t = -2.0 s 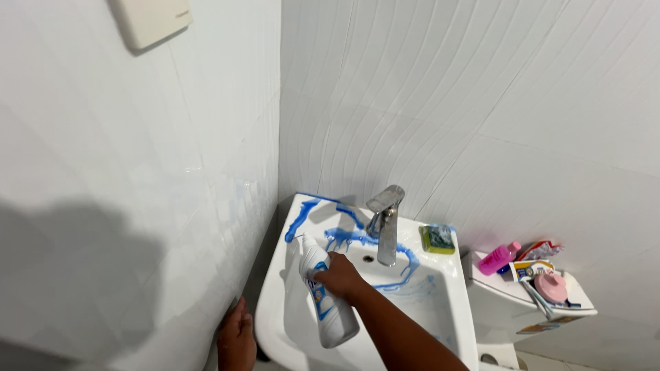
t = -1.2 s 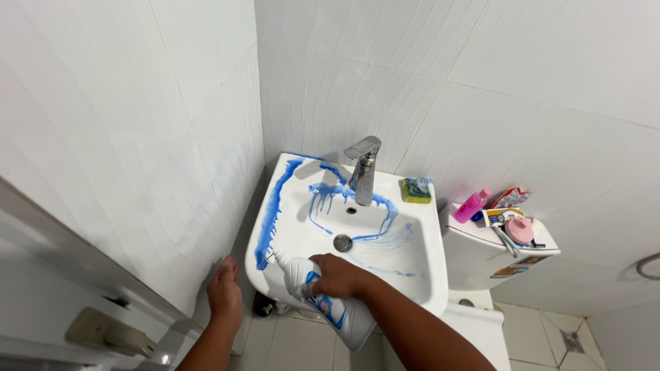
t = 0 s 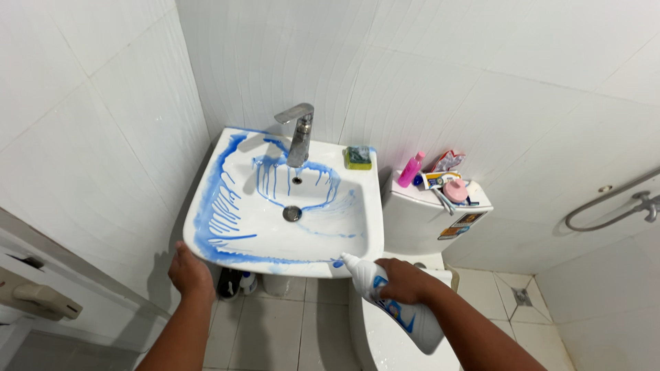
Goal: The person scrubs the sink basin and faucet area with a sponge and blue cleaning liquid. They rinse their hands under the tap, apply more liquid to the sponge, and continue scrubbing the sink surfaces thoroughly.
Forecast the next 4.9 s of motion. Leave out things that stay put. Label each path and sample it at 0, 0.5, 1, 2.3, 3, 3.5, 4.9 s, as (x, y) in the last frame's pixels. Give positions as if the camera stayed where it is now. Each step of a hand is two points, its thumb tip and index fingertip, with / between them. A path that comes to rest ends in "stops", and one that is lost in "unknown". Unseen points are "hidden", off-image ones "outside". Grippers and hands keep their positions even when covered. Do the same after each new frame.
white cleaner bottle with blue label: (398, 304) (317, 271) (256, 242) (335, 203) (375, 191) (400, 260) (360, 135)
left hand: (177, 243)/(193, 243) (154, 230)/(175, 230) (152, 229)/(165, 232) (174, 202)/(182, 211) (183, 195)/(177, 202) (275, 199)/(262, 186) (249, 188)/(231, 177)
right hand: (379, 298)/(375, 267) (295, 274)/(295, 247) (229, 243)/(237, 221) (318, 181)/(342, 172) (360, 182)/(369, 169) (379, 256)/(392, 230) (351, 129)/(370, 112)

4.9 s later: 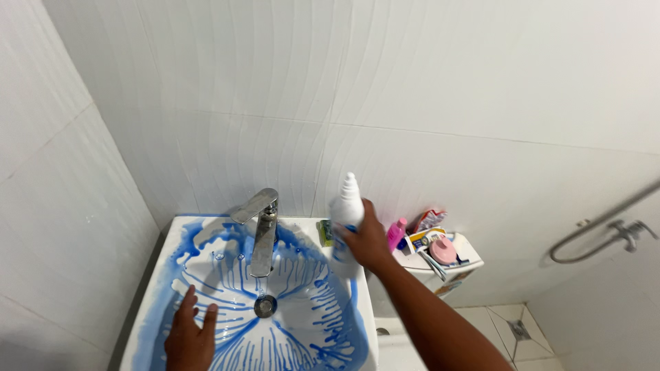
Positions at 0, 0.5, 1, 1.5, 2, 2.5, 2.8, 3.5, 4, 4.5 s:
white cleaner bottle with blue label: (345, 229) (298, 209) (296, 202) stops
yellow-green sponge: (326, 233) (326, 233) (339, 236) (350, 292) (349, 330) (322, 363) (324, 359) (343, 363) (313, 368) (324, 370)
left hand: (215, 305)/(190, 290) (216, 265)/(220, 258) (222, 270)/(220, 263) (170, 309)/(170, 290) (154, 300)/(139, 276) (158, 298)/(142, 276) (154, 301)/(133, 288) (144, 303)/(131, 290) stops
right hand: (335, 227)/(355, 201) (292, 212)/(307, 184) (350, 250)/(339, 233) (357, 300)/(351, 295) (351, 341)/(350, 329) (327, 366)/(326, 362) (331, 369)/(330, 354) outside outside outside/(320, 364)

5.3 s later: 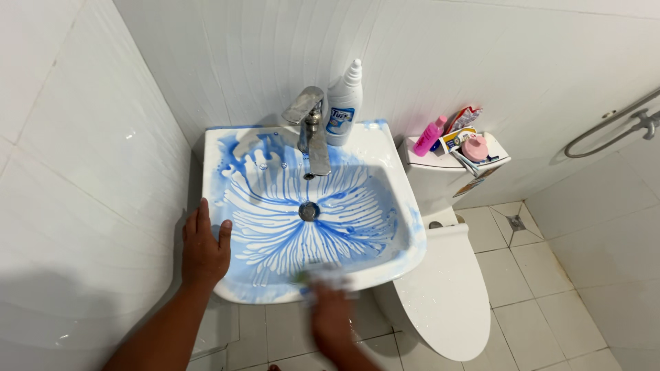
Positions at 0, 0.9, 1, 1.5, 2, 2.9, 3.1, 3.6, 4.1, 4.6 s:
yellow-green sponge: (318, 278) (341, 273) (382, 260) (399, 245) (408, 235) (410, 235) (404, 239) (386, 263) (257, 286) (214, 243)
left hand: (230, 222)/(203, 201) (268, 238)/(265, 215) (289, 253)/(294, 235) (306, 249)/(298, 229) (312, 246)/(290, 226) (319, 245)/(298, 227) (320, 244)/(302, 226) (294, 243)/(284, 227) (208, 225)/(208, 213) (174, 221)/(181, 204)
right hand: (313, 298)/(312, 272) (351, 286)/(349, 270) (388, 279)/(383, 259) (404, 272)/(401, 253) (394, 266)/(412, 236) (416, 258)/(405, 238) (406, 260)/(405, 250) (399, 275)/(393, 265) (271, 298)/(272, 290) (222, 267)/(215, 258)

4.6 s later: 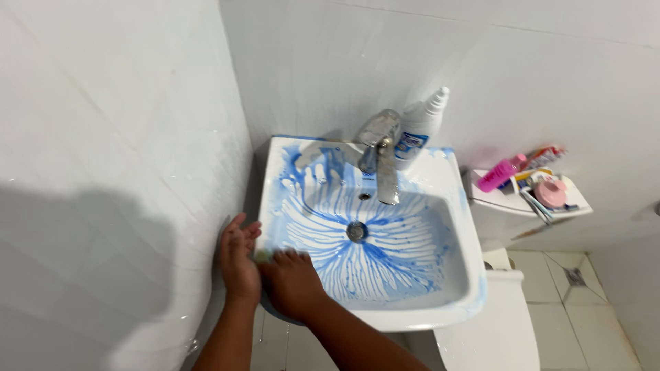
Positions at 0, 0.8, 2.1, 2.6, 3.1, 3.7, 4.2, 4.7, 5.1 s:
yellow-green sponge: (268, 258) (269, 236) (321, 151) (302, 152) (283, 174) (326, 157) (303, 176) (375, 189) (358, 180)
left hand: (236, 231)/(243, 214) (235, 234)/(234, 216) (278, 222)/(262, 209) (277, 224)/(259, 208) (279, 221)/(258, 203) (286, 226)/(265, 208) stops
right hand: (272, 284)/(267, 273) (288, 254)/(276, 243) (302, 160)/(320, 145) (288, 174)/(297, 159) (282, 199)/(286, 182) (307, 173)/(323, 168) (304, 203)/(310, 184) (376, 204)/(388, 184) (346, 203)/(355, 186)

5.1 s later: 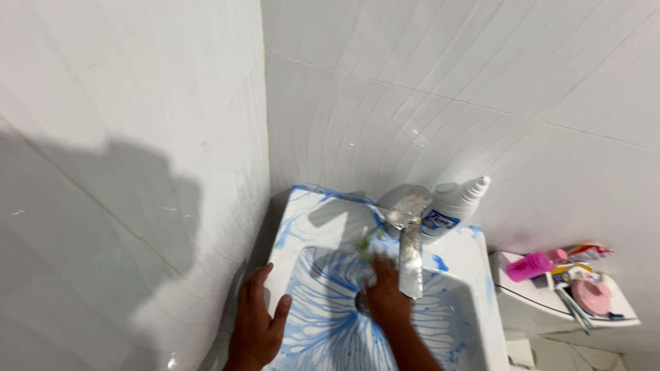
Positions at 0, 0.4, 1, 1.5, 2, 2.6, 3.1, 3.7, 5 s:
yellow-green sponge: (377, 246) (351, 220) (359, 212) (344, 209) (314, 222) (262, 310) (283, 362) outside (376, 359)
left hand: (288, 294)/(269, 265) (290, 293)/(272, 265) (287, 290)/(269, 266) (283, 291)/(266, 263) (282, 292)/(264, 261) (257, 309)/(244, 271) (263, 309)/(253, 273) (284, 303)/(267, 273) (279, 296)/(265, 269)
right hand: (360, 272)/(373, 251) (342, 233)/(352, 225) (336, 224)/(357, 211) (331, 221)/(339, 210) (311, 252)/(308, 232) (276, 330)/(267, 312) outside outside outside

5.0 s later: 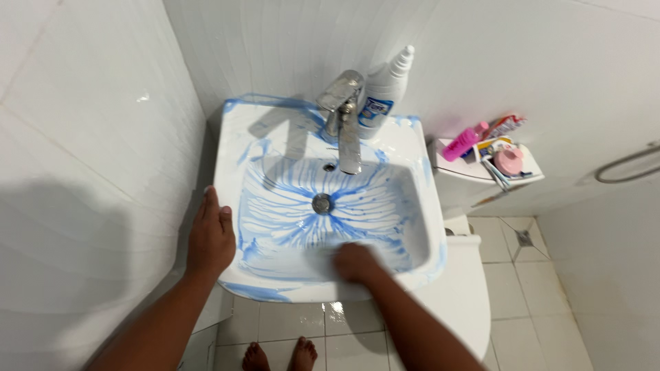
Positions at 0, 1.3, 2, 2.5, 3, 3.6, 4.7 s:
yellow-green sponge: (336, 250) (276, 261) (320, 237) (309, 234) (285, 221) (267, 199) (263, 259)
right hand: (340, 266)/(345, 268) (293, 276)/(286, 270) (321, 257)/(319, 251) (309, 262)/(308, 247) (288, 249)/(285, 233) (265, 226)/(266, 208) (282, 281)/(276, 276)

